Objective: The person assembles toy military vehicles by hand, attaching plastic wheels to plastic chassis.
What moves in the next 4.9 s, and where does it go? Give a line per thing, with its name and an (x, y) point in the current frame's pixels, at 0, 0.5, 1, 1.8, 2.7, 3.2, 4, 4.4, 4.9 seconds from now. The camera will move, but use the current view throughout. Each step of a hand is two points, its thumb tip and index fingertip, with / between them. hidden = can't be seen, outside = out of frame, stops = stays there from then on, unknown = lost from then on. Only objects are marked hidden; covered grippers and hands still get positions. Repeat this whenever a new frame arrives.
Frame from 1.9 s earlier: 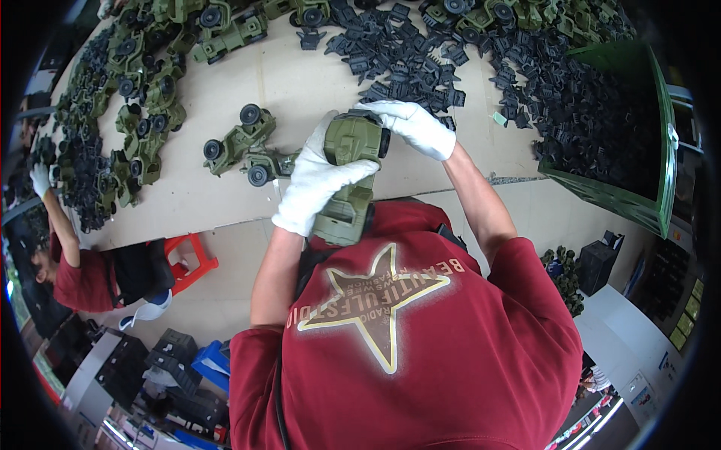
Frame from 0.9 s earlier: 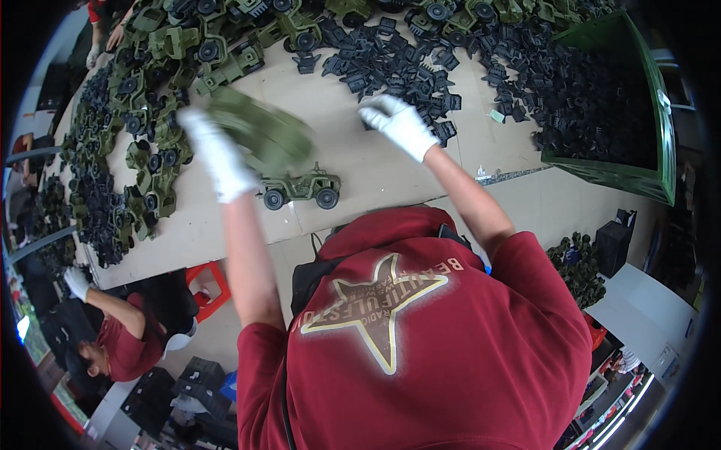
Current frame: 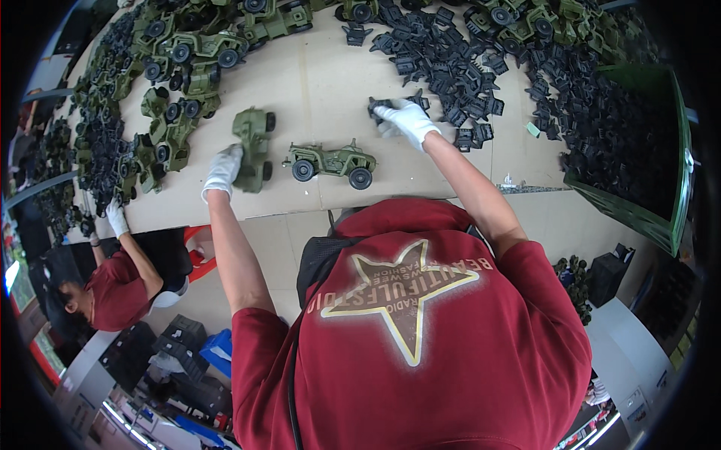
green toy military vehicle: (252, 150) (257, 183) (324, 194) (398, 168) (304, 97) hidden hidden hidden hidden
green toy military vehicle: (330, 163) (330, 163) (330, 163) (330, 163) (330, 163) (337, 162) (341, 162) (350, 176) (347, 183)
black plastic bumper piece: (380, 109) (376, 115) (351, 111) (378, 106) hidden hidden hidden hidden hidden
black plastic bumper piece: hidden hidden hidden hidden hidden (417, 104) (420, 113) (405, 115) (390, 116)
left hand: (242, 146)/(236, 146) (275, 168)/(233, 144) (348, 175)/(298, 129) (420, 158)/(345, 115) (234, 75)/(238, 74) (328, 159)/(295, 145) (347, 175)/(345, 127) (360, 167)/(339, 139) (353, 167)/(338, 149)
right hand: (375, 107)/(377, 108) (378, 128)/(373, 102) (364, 115)/(343, 101) (395, 96)/(373, 104) (409, 82)/(415, 66) (418, 114)/(426, 93) (432, 112)/(424, 97) (393, 117)/(397, 94) (387, 128)/(396, 104)

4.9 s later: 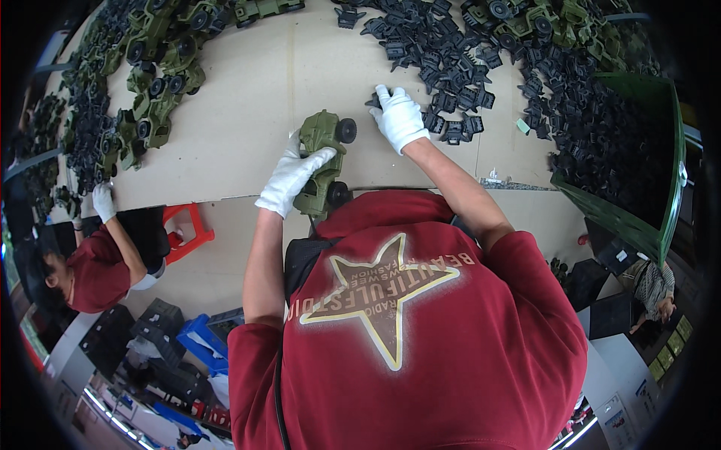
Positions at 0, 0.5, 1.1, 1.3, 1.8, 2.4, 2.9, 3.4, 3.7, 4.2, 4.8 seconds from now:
green toy military vehicle: (322, 164) (346, 164) (356, 164) (347, 165) (305, 148) hidden hidden hidden hidden hidden hidden
green toy military vehicle: hidden hidden hidden hidden hidden hidden (258, 87) (329, 122) (332, 132) (325, 149) (344, 169)
black plastic bumper piece: (375, 101) (366, 102) (339, 105) (341, 108) hidden hidden hidden hidden hidden hidden hidden
black plastic bumper piece: hidden hidden hidden hidden hidden hidden hidden (407, 61) (382, 102) (376, 106) (361, 103)
left hand: (332, 150)/(318, 132) (356, 151)/(337, 119) (353, 127)/(323, 95) (343, 125)/(329, 100) (281, 104)/(286, 113) (186, 44)/(153, 59) (267, 124)/(249, 101) (337, 103)/(275, 86) (343, 120)/(306, 99) (341, 141)/(328, 116) (358, 153)/(345, 121)
right hand: (371, 113)/(382, 90) (381, 107)/(362, 97) (355, 95)/(337, 103) (345, 122)/(342, 106) (315, 96)/(321, 84) (368, 116)/(370, 113) (369, 112)/(371, 111) (405, 59)/(409, 50) (382, 110)/(383, 90) (383, 114)/(379, 100) (375, 107)/(354, 99)

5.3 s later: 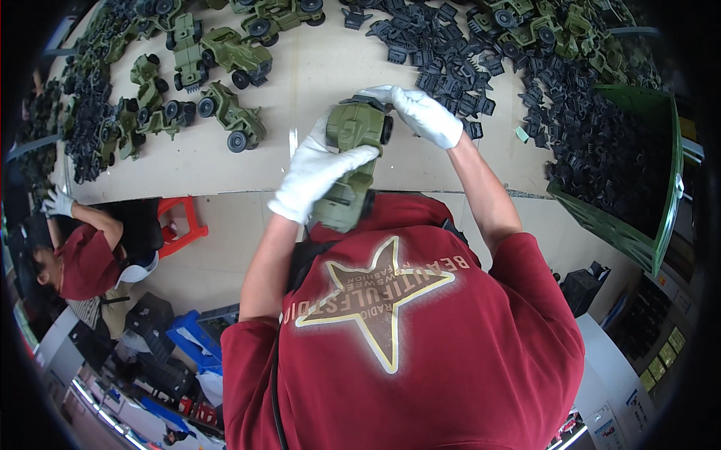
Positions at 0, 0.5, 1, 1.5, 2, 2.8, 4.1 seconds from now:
green toy military vehicle: (231, 116) (231, 116) (231, 116) (231, 116) (257, 125) (288, 154) (346, 162)
black plastic bumper piece: (367, 101) (353, 111) (340, 112) hidden hidden hidden hidden
left hand: (375, 151)/(358, 116) (353, 124)/(346, 107) (337, 125)/(330, 109) (176, 61)/(177, 75) (252, 137)/(261, 133) (308, 164)/(277, 131) (366, 154)/(354, 141)
right hand: (383, 99)/(363, 93) (359, 125)/(355, 109) (347, 121)/(343, 105) (380, 98)/(382, 93) (385, 55)/(401, 37) (366, 105)/(389, 87) (384, 97)/(364, 92)

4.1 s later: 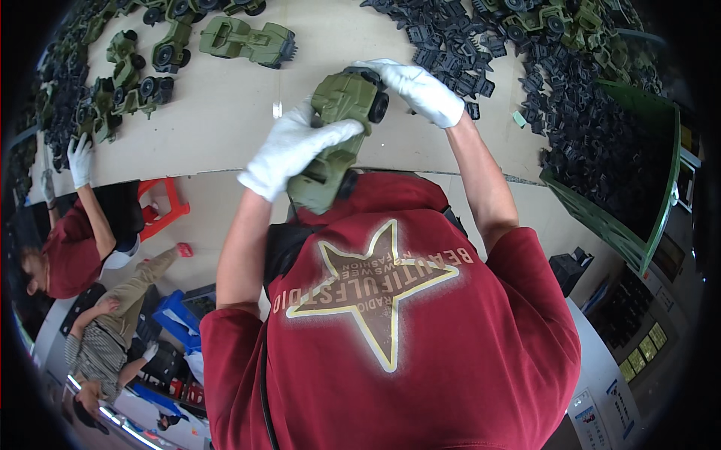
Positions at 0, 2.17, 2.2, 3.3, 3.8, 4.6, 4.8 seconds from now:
green toy military vehicle: (336, 139) (361, 142) (361, 142) hidden hidden hidden hidden
green toy military vehicle: (172, 47) (172, 47) (172, 47) (168, 62) (208, 77) (243, 70) outside
green toy military vehicle: (146, 94) (146, 94) (146, 94) (146, 94) (146, 94) (140, 108) (141, 105)
left hand: (358, 132)/(344, 116) (386, 138)/(356, 56) (387, 136)/(357, 58) (177, 31)/(148, 26) (198, 105)/(195, 90) (158, 89)/(147, 111) (163, 87)/(167, 96)
right hand: (381, 71)/(357, 64) (391, 87)/(363, 62) (390, 86)/(362, 62) (361, 74)/(364, 65) (401, 23)/(404, 17) (280, 102)/(281, 57) outside

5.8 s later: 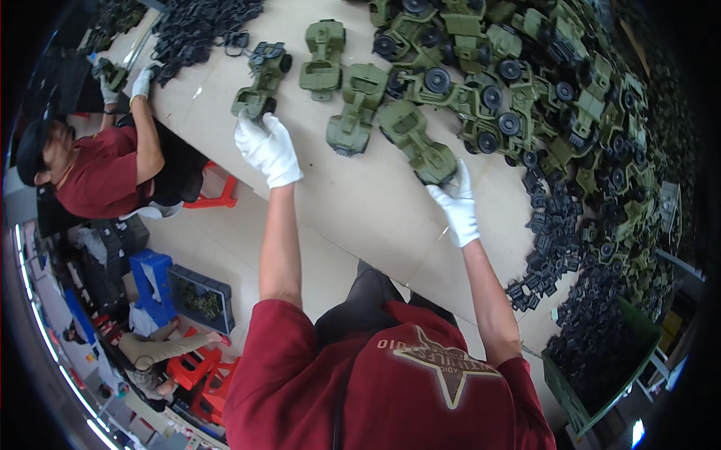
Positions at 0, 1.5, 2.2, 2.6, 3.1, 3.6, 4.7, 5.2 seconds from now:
green toy military vehicle: (417, 142) (407, 126) (354, 156) stops
green toy military vehicle: hidden (505, 148) (493, 142) (485, 139) (491, 146) (489, 140) (473, 202) (450, 229)
green toy military vehicle: hidden hidden (487, 32) (504, 65) (504, 65) (504, 65) hidden hidden
left hand: (275, 111)/(259, 106) (369, 136)/(350, 113) (410, 52)/(407, 38) (399, 16)/(381, 10) (455, 115)/(470, 92) (455, 137)/(464, 97) (455, 105)/(429, 43) (457, 238)/(461, 196)
right hand: (429, 188)/(459, 159) (431, 128)/(464, 109) (459, 74)/(481, 47) (460, 160)/(478, 140) (499, 119)/(534, 120) (505, 159)/(528, 163) (505, 214)/(507, 179) (519, 184)/(518, 184)

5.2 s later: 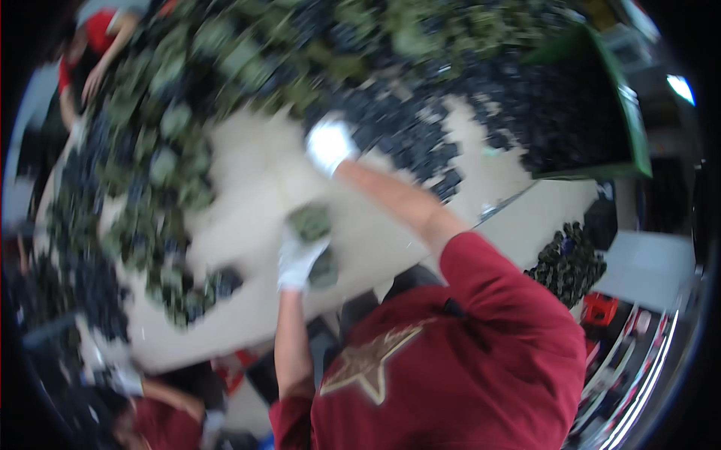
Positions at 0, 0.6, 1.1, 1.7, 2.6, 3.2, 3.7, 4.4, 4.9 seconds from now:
green toy military vehicle: (314, 244) (331, 165) (302, 265) (325, 243) (398, 272) (388, 277) (382, 275) (377, 270) (217, 252)
black plastic bumper piece: hidden hidden hidden hidden (384, 197) (367, 203) (366, 206) (347, 230) hidden
left hand: (326, 240)/(297, 215) (360, 150)/(329, 97) (311, 255)/(286, 238) (337, 233)/(319, 209) (411, 259)/(381, 226) (395, 264)/(375, 235) (393, 263)/(369, 231) (353, 238)/(337, 227) (187, 247)/(169, 257)
right hand: (320, 145)/(322, 144) (310, 188)/(303, 183) (352, 222)/(339, 198) (425, 123)/(423, 111) (409, 197)/(372, 192) (396, 203)/(358, 196) (386, 202)/(357, 198) (358, 232)/(347, 223) (313, 178)/(312, 171)

